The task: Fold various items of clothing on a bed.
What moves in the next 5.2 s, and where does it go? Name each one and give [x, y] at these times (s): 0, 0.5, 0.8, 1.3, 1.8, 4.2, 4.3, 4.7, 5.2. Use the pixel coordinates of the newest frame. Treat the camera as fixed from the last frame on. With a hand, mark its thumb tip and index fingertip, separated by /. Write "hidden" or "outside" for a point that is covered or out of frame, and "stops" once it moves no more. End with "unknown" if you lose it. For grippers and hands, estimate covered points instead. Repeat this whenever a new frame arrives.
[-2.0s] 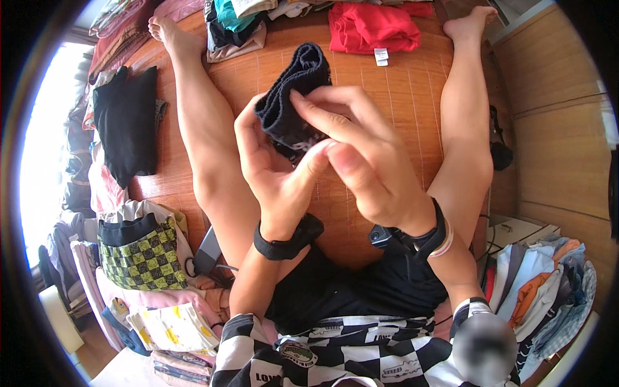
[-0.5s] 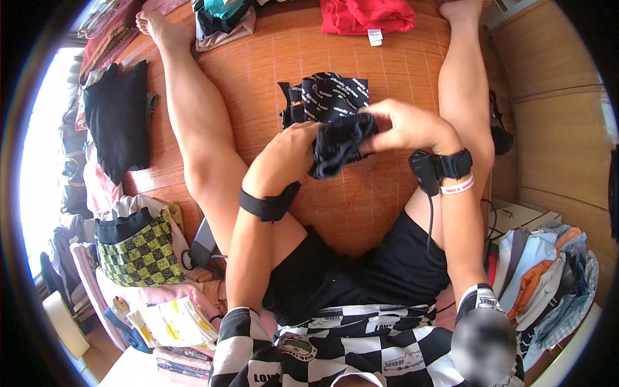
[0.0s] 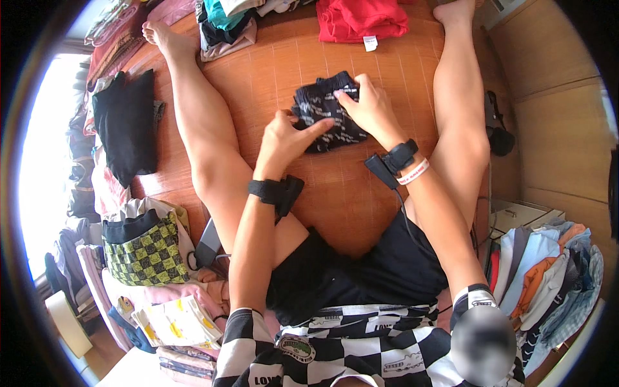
small dark patterned shorts: [324, 108] [296, 58] [287, 18] [290, 12] [295, 19] stops
black garment with white lettering pattern: [334, 135] [303, 81] [298, 36] [301, 30] [299, 45] stops
black hoodie with striped cuffs: [126, 126] [126, 126] [126, 126] [126, 126] [126, 126] [317, 202] [337, 195] [322, 204] [322, 198]
gray-green drawstring shorts: [159, 112] [159, 112] [159, 112] [159, 112] [159, 112] [159, 112] [159, 112] [155, 128] [163, 119]
left hand: [327, 119]/[295, 123] [287, 68]/[287, 66] [292, 29]/[278, 38] [302, 49]/[299, 27] [276, 45]/[263, 26] [251, 211]/[250, 173] [235, 160]/[234, 136] [163, 151]/[153, 146] [104, 173]/[148, 121]
right hand: [337, 92]/[359, 78] [368, 65]/[370, 60] [373, 64]/[372, 63] [381, 58]/[379, 60] [377, 81]/[378, 77] [407, 17]/[401, 21] [433, 19]/[434, 17] [368, 152]/[366, 134] [370, 153]/[371, 127]

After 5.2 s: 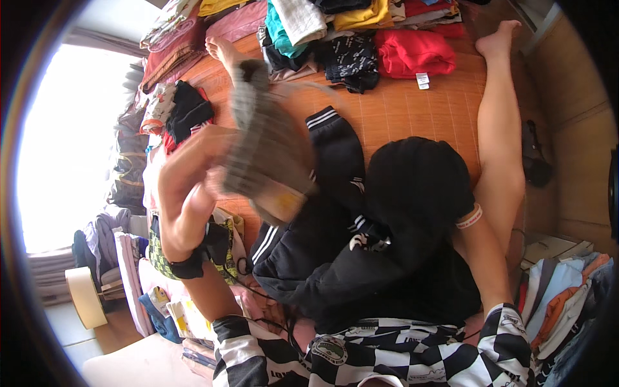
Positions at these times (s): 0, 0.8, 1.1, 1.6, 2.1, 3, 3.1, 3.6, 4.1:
black hoodie with striped cuffs: [372, 223] [367, 244] [221, 193] [166, 226] [204, 220] stops
gray-green drawstring shorts: [266, 150] [386, 185] [380, 125] [400, 171] [396, 176] [427, 170] [423, 173] [400, 169] [399, 170]
left hand: [206, 185]/[237, 144] [372, 319]/[378, 273] [105, 289]/[83, 275] [106, 214]/[92, 203] [361, 162]/[358, 145] [386, 148]/[383, 138] [392, 145]/[394, 133] [365, 133]/[365, 128] [376, 141]/[372, 131]
right hand: [418, 184]/[420, 160] [399, 191]/[402, 164] [385, 150]/[390, 131] [418, 153]/[423, 125] [411, 141]/[414, 128] [489, 143]/[467, 130] [484, 147]/[464, 135] [436, 121]/[434, 110] [432, 118]/[421, 115]

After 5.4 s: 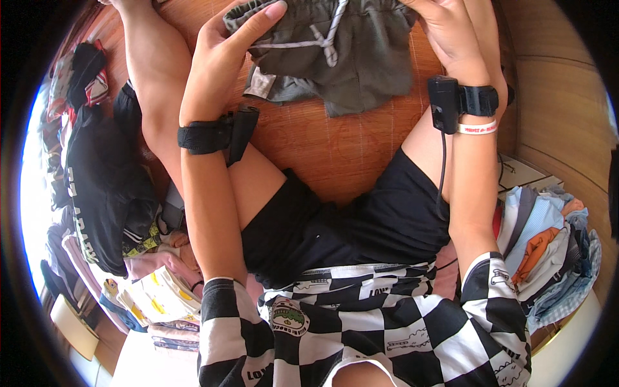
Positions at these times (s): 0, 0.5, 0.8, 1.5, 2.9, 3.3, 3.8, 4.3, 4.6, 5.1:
gray-green drawstring shorts: [334, 56] [328, 57] [330, 56] [328, 59] [340, 76] [347, 74] [366, 47] [231, 14] [322, 42] [324, 43]
left hand: [261, 7]/[270, 12] [253, 5]/[263, 5] [252, 4]/[260, 8] [292, 8]/[279, 11] outside [345, 17]/outside [358, 71]/[350, 41] [214, 9]/outside [291, 66]/[285, 29] [260, 36]/[237, 36]
right hand: outside outside [359, 14]/[360, 0] outside [325, 26]/[361, 6] [385, 28]/outside [364, 26]/outside unknown

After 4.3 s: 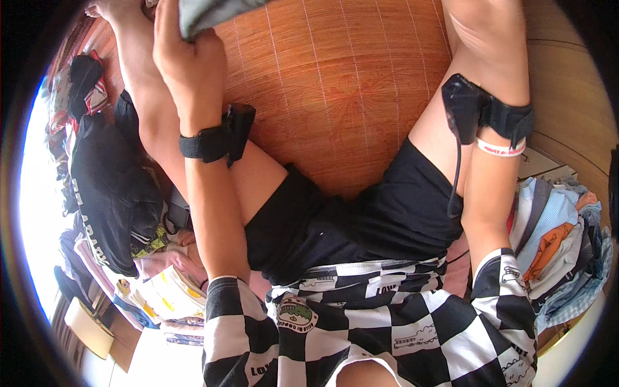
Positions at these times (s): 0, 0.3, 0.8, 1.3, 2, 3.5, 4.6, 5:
gray-green drawstring shorts: [218, 12] [314, 33] [319, 35] [295, 52] [297, 1] outside hidden hidden
red Lakers jersey: [96, 98] [96, 98] [96, 98] [96, 98] [96, 98] [96, 98] hidden [61, 292]
left hand: [197, 9]/outside [288, 58]/[278, 21] [253, 30]/[231, 32] [247, 14]/[259, 29] [268, 13]/[288, 21] outside unknown

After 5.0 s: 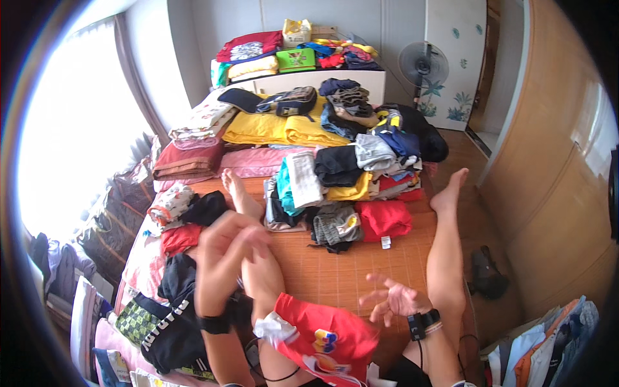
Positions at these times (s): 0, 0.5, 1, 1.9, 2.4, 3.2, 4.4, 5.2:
red Lakers jersey: [324, 339] [337, 353] [347, 337] [357, 299] [358, 304] [352, 304] [357, 309] [356, 310]
left hand: [247, 232]/[255, 234] [342, 318]/[337, 317] [332, 296]/[323, 295] [328, 276]/[327, 276] [334, 285]/[333, 292] [334, 284]/[331, 288] [337, 352]/[335, 343] [338, 300]/[336, 297]
right hand: [407, 288]/[368, 283] [362, 345]/[366, 336] [360, 313]/[363, 310] [377, 281]/[379, 280] [385, 284]/[378, 270] [376, 298]/[380, 285] [413, 341]/[415, 331] [393, 290]/[408, 282]

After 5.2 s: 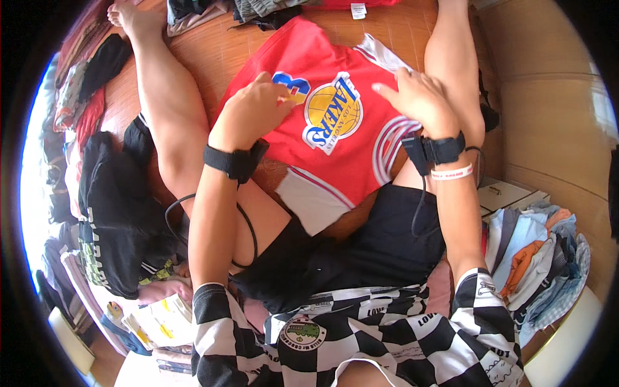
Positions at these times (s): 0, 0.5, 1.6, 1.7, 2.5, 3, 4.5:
red Lakers jersey: [319, 116] [321, 122] [317, 122] [314, 123] [317, 123] [312, 116] [365, 132]
left hand: [289, 102]/[286, 97] [308, 120]/[290, 116] [296, 81]/[291, 64] [298, 83]/[294, 66] [345, 204]/[347, 198] [283, 90]/[275, 78] [386, 103]/[380, 91]
right hand: [377, 87]/[399, 79] [357, 92]/[372, 68] [395, 71]/[385, 62] [392, 83]/[381, 77] [393, 86]/[389, 80] [382, 89]/[383, 84] [392, 71]/[404, 84]

